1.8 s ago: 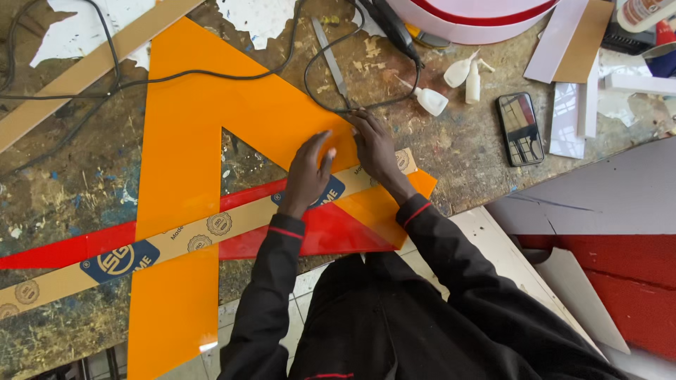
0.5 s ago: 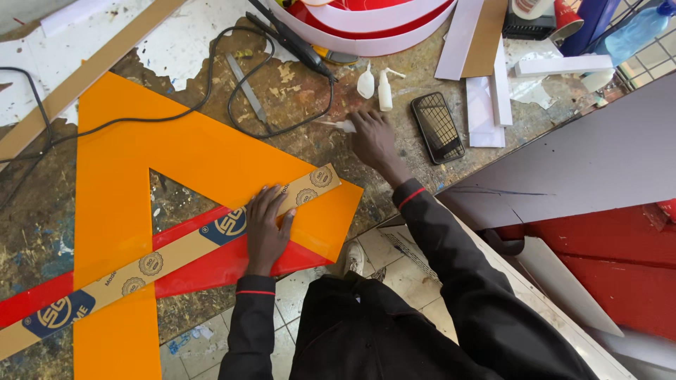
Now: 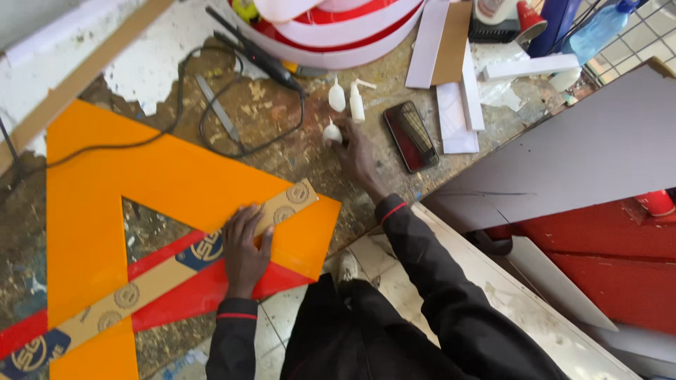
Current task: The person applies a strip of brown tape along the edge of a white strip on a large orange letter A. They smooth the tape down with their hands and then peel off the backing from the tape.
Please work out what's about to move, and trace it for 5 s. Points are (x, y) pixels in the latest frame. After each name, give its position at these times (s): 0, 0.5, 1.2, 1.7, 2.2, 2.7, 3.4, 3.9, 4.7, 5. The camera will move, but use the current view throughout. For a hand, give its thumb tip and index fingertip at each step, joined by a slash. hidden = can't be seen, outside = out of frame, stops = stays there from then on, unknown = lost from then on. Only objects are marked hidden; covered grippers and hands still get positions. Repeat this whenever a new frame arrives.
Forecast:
long white strip with brown printed backing: (121, 301) (108, 300) (104, 306) (115, 301) (110, 311) (107, 309) (112, 311) (114, 313) (133, 294) (120, 305)
left hand: (273, 233)/(264, 219) (270, 232)/(263, 220) (271, 230)/(264, 209) (271, 229)/(264, 206) (272, 228)/(267, 210) (270, 227)/(269, 213) (270, 226)/(268, 211) (271, 227)/(268, 212) (303, 210)/(303, 194) (306, 211)/(302, 193)
right hand: (325, 140)/(330, 121) (324, 96)/(334, 66) (343, 161)/(341, 148) (324, 193)/(314, 197) (314, 197)/(314, 202) (316, 196)/(313, 196) (313, 198)/(311, 198) (308, 201)/(311, 200) (310, 197)/(314, 201) (303, 202)/(311, 203)

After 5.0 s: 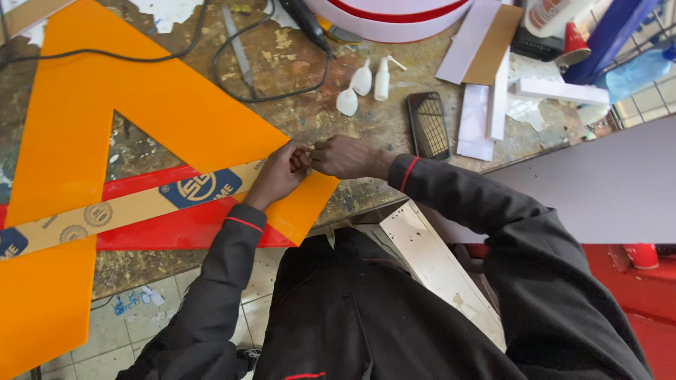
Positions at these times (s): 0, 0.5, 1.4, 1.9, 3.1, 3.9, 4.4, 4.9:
long white strip with brown printed backing: (95, 220) (89, 219) (93, 219) (83, 222) (81, 229) (98, 216) (95, 221) (35, 230)
piece of brown backing paper: hidden hidden hidden hidden (296, 145) (272, 135) (267, 152) (190, 147)
left hand: (309, 176)/(310, 157) (308, 173)/(312, 154) (309, 171)/(315, 153) (314, 174)/(310, 165) (303, 149)/(299, 156) (255, 127)/(259, 132) (289, 185)/(257, 166) (199, 166)/(210, 184)
right hand: (310, 165)/(317, 169) (319, 165)/(319, 170) (317, 168)/(314, 168) (313, 167)/(317, 162) (319, 166)/(318, 135) (303, 154)/(305, 165) (273, 158)/(279, 155) (236, 158)/(239, 146)

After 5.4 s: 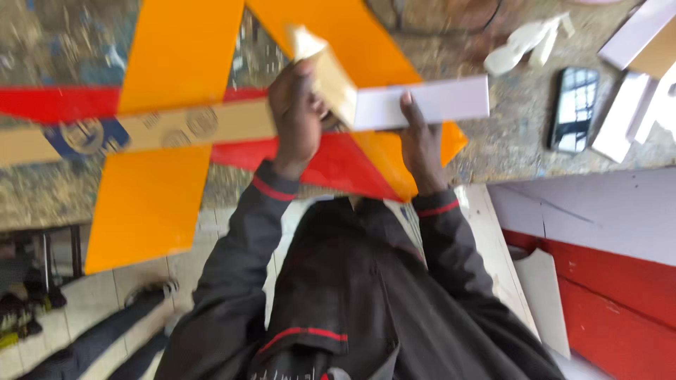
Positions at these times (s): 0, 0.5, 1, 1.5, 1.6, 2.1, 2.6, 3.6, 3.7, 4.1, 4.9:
long white strip with brown printed backing: (201, 125) (239, 109) (200, 112) (244, 117) (260, 123) (284, 108) (344, 120) (275, 128) stops
piece of brown backing paper: (330, 79) (205, 81) (270, 117) (265, 134) (271, 153) (228, 112) (129, 113) (299, 165) (271, 179) (275, 172) (332, 166)
left hand: (310, 75)/(326, 71) (100, 55)/(119, 79) (285, 102)/(268, 109) (338, 105)/(329, 123) (339, 108)/(340, 127) (165, 91)/(177, 105) (108, 118)/(109, 118) (305, 143)/(302, 119) (256, 150)/(256, 121) (213, 171)/(272, 128) (296, 136)/(340, 128)
right hand: (407, 103)/(404, 102) (440, 101)/(433, 97) (440, 88)/(432, 91) (359, 114)/(364, 90) (344, 109)/(343, 85) (378, 105)/(374, 87) (470, 107)/(457, 99) (319, 150)/(303, 119) (288, 163)/(271, 129) (281, 162)/(267, 146) (295, 169)/(317, 171)

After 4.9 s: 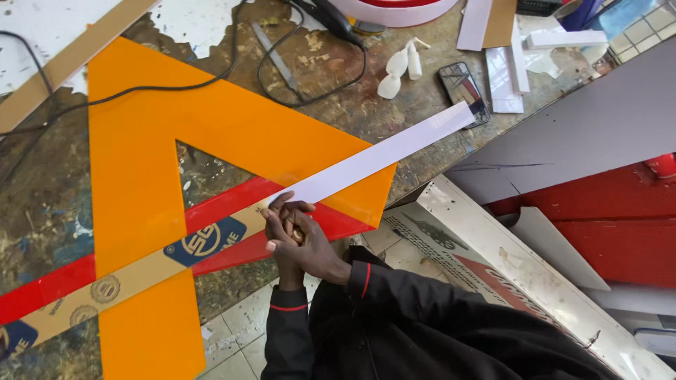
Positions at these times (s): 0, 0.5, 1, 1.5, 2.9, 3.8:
piece of brown backing paper: (296, 232) (375, 141) (455, 49) hidden (422, 37) (422, 37)
left hand: (257, 223)/(290, 199) (262, 230)/(287, 219) (247, 253)/(258, 245) (283, 211)/(280, 198) (282, 208)/(285, 198) (276, 208)/(282, 201)
right hand: (267, 250)/(287, 242) (327, 212)/(308, 215) (469, 70)/(434, 74) (325, 208)/(320, 204) (302, 202)/(304, 203) (308, 198)/(308, 209)

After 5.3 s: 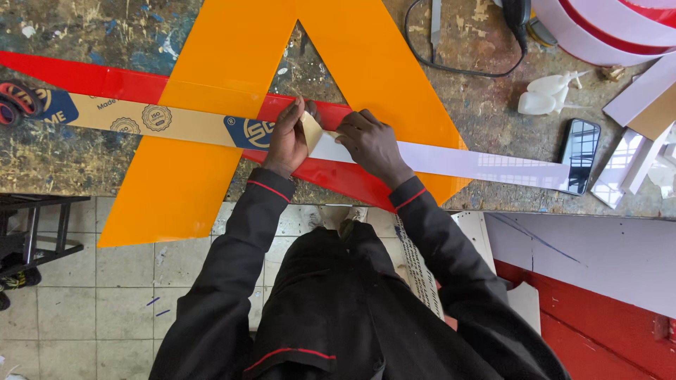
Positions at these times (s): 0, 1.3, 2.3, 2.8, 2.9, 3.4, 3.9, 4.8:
right hand: (341, 139)/(340, 138) (333, 131)/(336, 133) (337, 133)/(340, 136) (333, 134)/(338, 134) (334, 133)/(337, 136) (335, 130)/(337, 135) (332, 127)/(335, 132) (348, 128)/(345, 130)

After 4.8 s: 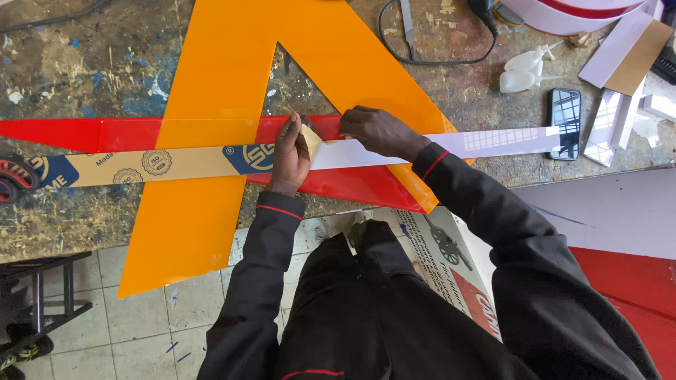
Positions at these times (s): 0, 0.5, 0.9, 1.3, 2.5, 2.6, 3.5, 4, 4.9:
long white strip with brown printed backing: (301, 155) (298, 153) (295, 154) (300, 155) (289, 158) (289, 159) (290, 160) (281, 152) (306, 151)
left hand: (295, 120)/(302, 128) (295, 117)/(302, 126) (293, 116)/(303, 125) (296, 118)/(303, 125) (334, 160)/(313, 150) (325, 153)/(313, 147) (252, 135)/(241, 130) (197, 149)/(184, 147) (278, 166)/(263, 158)
right hand: (344, 136)/(342, 139) (357, 126)/(346, 131) (341, 143)/(336, 142) (338, 139)/(333, 140) (323, 144)/(320, 145) (322, 145)/(320, 146) (298, 197)/(285, 151) (306, 176)/(287, 142) (354, 174)/(332, 139)

